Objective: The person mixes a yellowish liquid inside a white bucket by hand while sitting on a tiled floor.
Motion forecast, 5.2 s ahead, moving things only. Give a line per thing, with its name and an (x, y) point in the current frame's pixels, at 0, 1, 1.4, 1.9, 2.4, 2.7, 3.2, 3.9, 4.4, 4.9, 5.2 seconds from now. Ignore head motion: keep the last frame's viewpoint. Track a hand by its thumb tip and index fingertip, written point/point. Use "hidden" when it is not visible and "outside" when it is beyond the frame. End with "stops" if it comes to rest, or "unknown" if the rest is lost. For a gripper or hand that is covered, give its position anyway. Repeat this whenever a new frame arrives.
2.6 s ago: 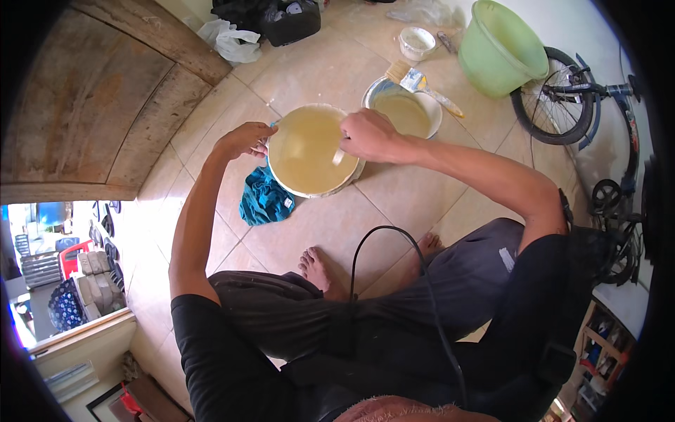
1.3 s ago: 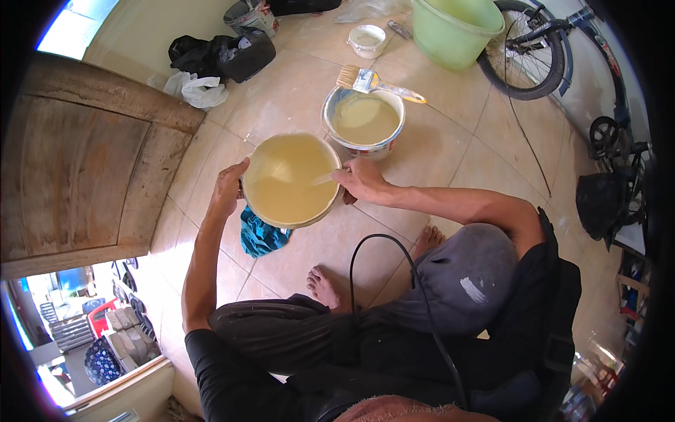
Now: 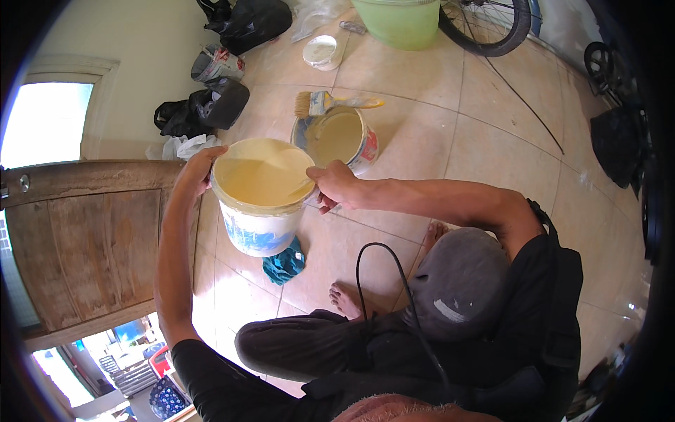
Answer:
white paint bucket with blue print: (264, 193) (267, 188) (269, 186) (272, 190) (275, 199) (286, 204) (290, 213) (297, 207) stops
flat stirring stick: (302, 185) (303, 178) (301, 179) (297, 184) (298, 187) (304, 193) (309, 205) (295, 230) (285, 224) (276, 218) (272, 218)
left hand: (223, 149)/(229, 154) (230, 134)/(232, 140) (227, 143)/(232, 152) (226, 168)/(236, 173) (231, 187)/(245, 187) (244, 201)/(255, 209) (254, 211)/(265, 221) (258, 208)/(263, 209) (259, 208)/(264, 207) (258, 199)/(263, 205) (256, 203)/(260, 206)
right hand: (309, 173)/(314, 189) (314, 170)/(314, 184) (315, 169)/(320, 187) (313, 180)/(323, 195) (310, 186)/(326, 192) (314, 191)/(330, 189) (315, 198)/(332, 195) (299, 220)/(300, 218) (286, 203)/(290, 200) (275, 209)/(280, 206) (297, 207)/(300, 204)

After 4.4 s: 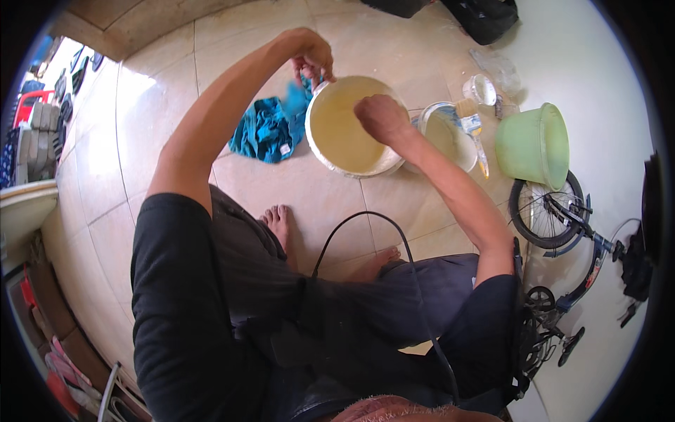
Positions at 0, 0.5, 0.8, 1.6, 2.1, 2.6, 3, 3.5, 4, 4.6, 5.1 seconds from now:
flat stirring stick: (340, 126) (341, 112) (340, 109) (336, 101) hidden hidden hidden hidden hidden hidden hidden
right hand: (364, 117)/(366, 119) (356, 109)/(360, 112) (373, 134)/(376, 135) (341, 114)/(344, 111) (342, 120)/(343, 118) (340, 121)/(345, 122) (341, 136)/(345, 135) (341, 135)/(341, 134) (344, 137)/(345, 136) (343, 129)/(345, 128) (344, 129)/(345, 129)

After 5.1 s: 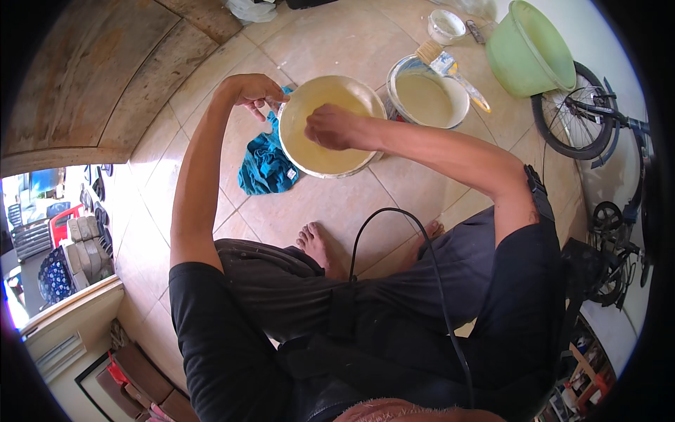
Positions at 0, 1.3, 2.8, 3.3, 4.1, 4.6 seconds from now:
right hand: (319, 136)/(321, 136) (337, 127)/(341, 127) (323, 114)/(329, 115) (324, 115)/(328, 115) (327, 143)/(330, 144) (334, 134)/(336, 136)

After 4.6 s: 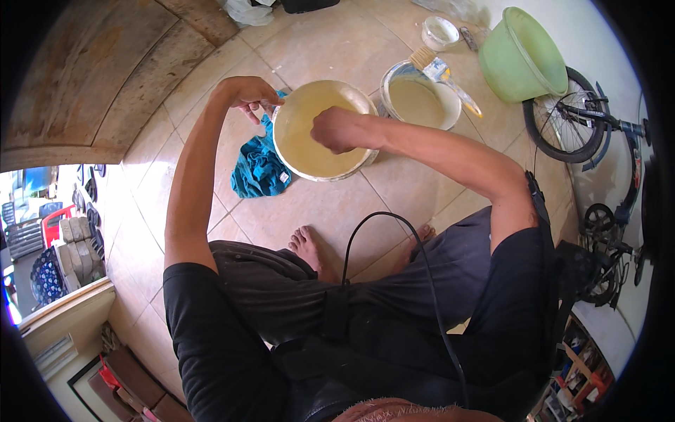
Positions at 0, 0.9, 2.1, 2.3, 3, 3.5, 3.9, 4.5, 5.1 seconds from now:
white paint bucket with blue print: (326, 130) (328, 130) (326, 131) (324, 130) (325, 131) (331, 129) (341, 127) (332, 127) (333, 127)
flat stirring stick: hidden hidden hidden hidden hidden hidden (341, 116) (343, 127) (346, 137)
left hand: (282, 102)/(279, 107) (284, 101)/(281, 106) (282, 102)/(280, 108) (281, 102)/(279, 108) (283, 102)/(280, 107) (285, 101)/(284, 104) (296, 96)/(296, 101) (293, 97)/(291, 104) (291, 99)/(290, 103)
right hand: (329, 137)/(332, 139) (313, 112)/(321, 113) (322, 120)/(324, 121) (327, 137)/(329, 137) (308, 134)/(318, 134) (336, 136)/(339, 137) (342, 112)/(342, 111) (339, 115)/(343, 117) (345, 125)/(347, 126)

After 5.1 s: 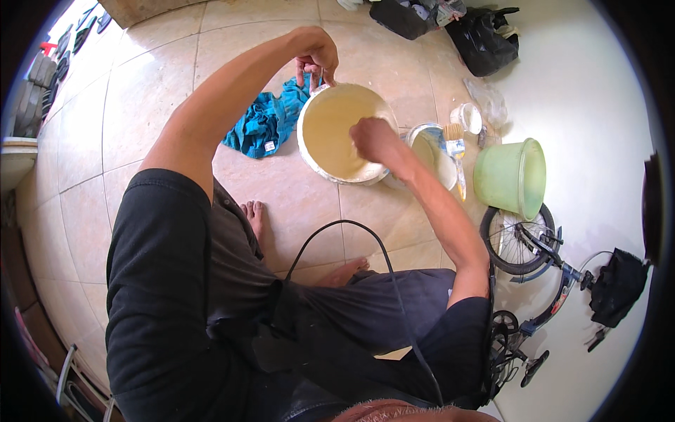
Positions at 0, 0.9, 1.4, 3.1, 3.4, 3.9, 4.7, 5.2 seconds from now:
flat stirring stick: (354, 149) hidden hidden hidden (335, 121) (329, 122) hidden hidden
right hand: (361, 139)/(362, 140) (349, 122)/(350, 124) (352, 122)/(352, 120) (353, 134)/(357, 138) (339, 120)/(340, 123) (337, 125)/(336, 128) (338, 118)/(339, 119) (342, 105)/(343, 104)

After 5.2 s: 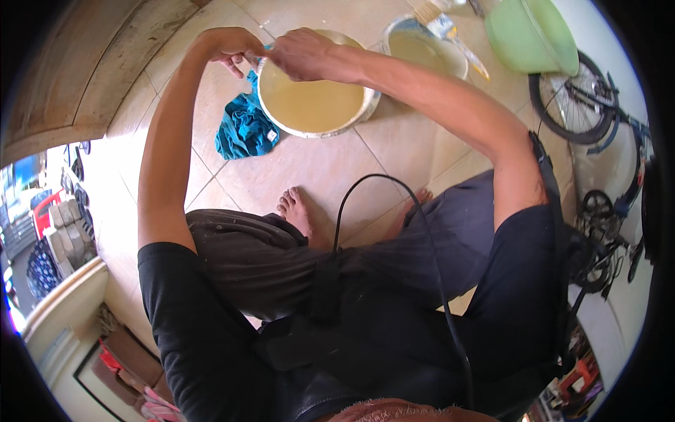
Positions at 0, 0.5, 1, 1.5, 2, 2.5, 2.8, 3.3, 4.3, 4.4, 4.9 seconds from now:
right hand: (288, 65)/(289, 63) (286, 90)/(277, 87) (321, 96)/(321, 95) (329, 85)/(332, 85) (327, 82)/(332, 83) (328, 88)/(331, 89) (303, 79)/(306, 78) (305, 78)/(309, 79) (299, 94)/(303, 93) (297, 80)/(300, 77) (300, 89)/(302, 88)

